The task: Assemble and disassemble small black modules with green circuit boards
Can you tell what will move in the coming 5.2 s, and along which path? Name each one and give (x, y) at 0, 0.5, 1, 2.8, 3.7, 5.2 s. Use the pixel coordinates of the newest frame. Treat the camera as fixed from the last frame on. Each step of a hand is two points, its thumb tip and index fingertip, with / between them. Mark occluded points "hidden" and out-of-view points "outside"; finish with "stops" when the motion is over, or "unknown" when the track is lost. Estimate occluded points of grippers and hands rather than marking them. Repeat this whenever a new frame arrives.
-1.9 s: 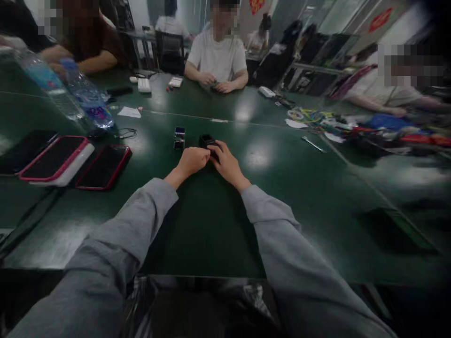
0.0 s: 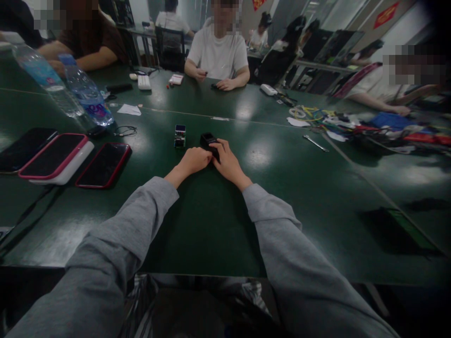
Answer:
green circuit board with small display: (180, 136) (180, 136) (180, 136) (180, 136) (180, 136) (247, 154)
black module case: (400, 232) (400, 232) (400, 232) (250, 161) (248, 168) (190, 178)
green circuit board with small display: (407, 227) (407, 227) (407, 227) (247, 156) (248, 163) (191, 172)
left hand: (210, 156)/(209, 160) (208, 156)/(208, 162) (208, 156)/(208, 162) (206, 156)/(208, 163) (246, 176)/(246, 171) (204, 153)/(204, 161)
right hand: (214, 158)/(210, 146) (225, 144)/(223, 139) (229, 143)/(223, 144) (254, 167)/(252, 151) (328, 193)/(350, 177) (245, 159)/(244, 153)

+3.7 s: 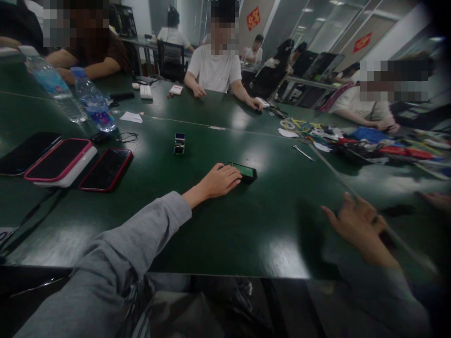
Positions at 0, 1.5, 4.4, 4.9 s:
green circuit board with small display: (180, 145) (242, 162) hidden hidden
black module case: (242, 175) (189, 183) (191, 183) (187, 185)
green circuit board with small display: (242, 170) (190, 177) (191, 178) (188, 179)
black module case: hidden (367, 230) hidden (205, 171)
left hand: (240, 182)/(241, 177) (202, 160)/(202, 167) (201, 157)/(200, 166) (195, 144)/(202, 150)
right hand: (314, 199)/(332, 184) (240, 166)/(239, 161) unknown

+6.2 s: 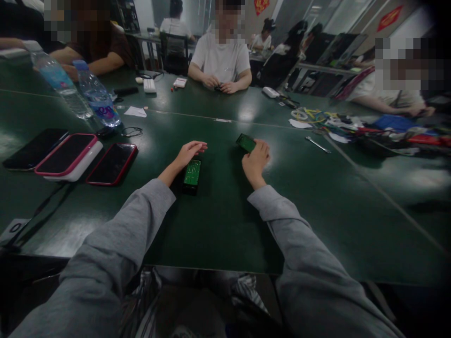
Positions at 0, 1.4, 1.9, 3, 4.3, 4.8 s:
black module case: (191, 178) (192, 173) (214, 145) (209, 145) (203, 138) (203, 135)
black module case: (248, 146) (239, 143) (239, 143) (239, 143) (236, 141) (237, 138)
left hand: (201, 144)/(206, 145) (195, 138)/(201, 140) (181, 133)/(188, 131) (204, 158)/(208, 142) (209, 151)/(205, 132) (211, 147)/(205, 131)
right hand: (246, 155)/(252, 142) (182, 189)/(175, 179) (210, 150)/(210, 137) (214, 138)/(214, 139) (232, 150)/(241, 136) (231, 147)/(242, 135)

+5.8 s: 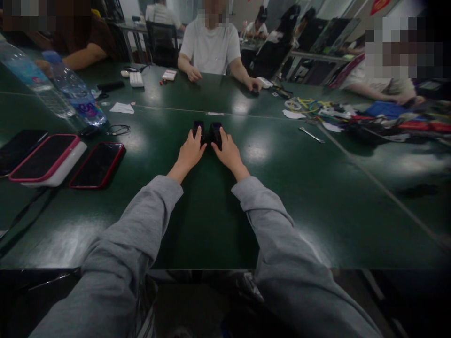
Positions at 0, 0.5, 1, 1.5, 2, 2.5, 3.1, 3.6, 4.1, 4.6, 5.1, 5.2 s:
black module case: (199, 131) (199, 131) (199, 131) (198, 131) (199, 130) (199, 131) (199, 131) (199, 131) (199, 127) (186, 116) (178, 129) (178, 129)
black module case: (216, 133) (219, 133) (218, 133) (239, 126) (233, 134) (234, 135) (238, 136) stops
left hand: (204, 144)/(199, 127) (205, 144)/(200, 126) (204, 144)/(199, 126) (205, 144)/(199, 126) (205, 144)/(199, 126) (205, 144)/(199, 126) (205, 145)/(199, 126) (204, 145)/(199, 126) (206, 141)/(200, 122) (195, 133)/(186, 114) (183, 140)/(177, 125) (182, 141)/(176, 126)
right hand: (214, 144)/(220, 127) (212, 143)/(222, 127) (213, 142)/(221, 127) (235, 135)/(245, 122) (230, 142)/(239, 130) (233, 144)/(242, 131) (218, 139)/(222, 123) (213, 146)/(213, 128) stops

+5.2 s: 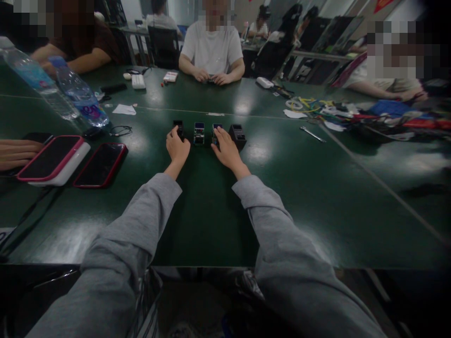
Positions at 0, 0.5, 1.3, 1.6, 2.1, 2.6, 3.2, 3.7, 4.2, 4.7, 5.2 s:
left hand: (183, 141)/(177, 126) (202, 140)/(202, 123) (205, 143)/(203, 130) stops
right hand: (214, 145)/(213, 129) (214, 145)/(213, 128) (214, 145)/(213, 128) (213, 144)/(213, 129) (213, 143)/(213, 129) (213, 142)/(213, 129) (216, 138)/(219, 129) (214, 140)/(218, 129) (216, 140)/(219, 129) (215, 139)/(219, 129) (230, 132)/(235, 124)

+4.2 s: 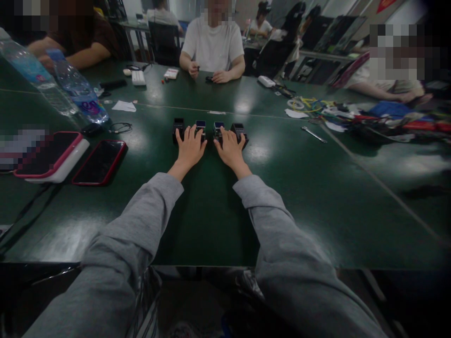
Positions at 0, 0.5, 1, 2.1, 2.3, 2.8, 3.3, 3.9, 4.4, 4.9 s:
left hand: (206, 141)/(205, 129) (205, 141)/(204, 130) (206, 141)/(204, 129) (208, 141)/(213, 135) (208, 142)/(210, 148) (208, 146)/(209, 153) stops
right hand: (217, 139)/(220, 127) (217, 137)/(221, 127) (232, 131)/(237, 122) (236, 134)/(236, 124) (232, 133)/(230, 126) (219, 138)/(216, 131) (217, 140)/(214, 135) stops

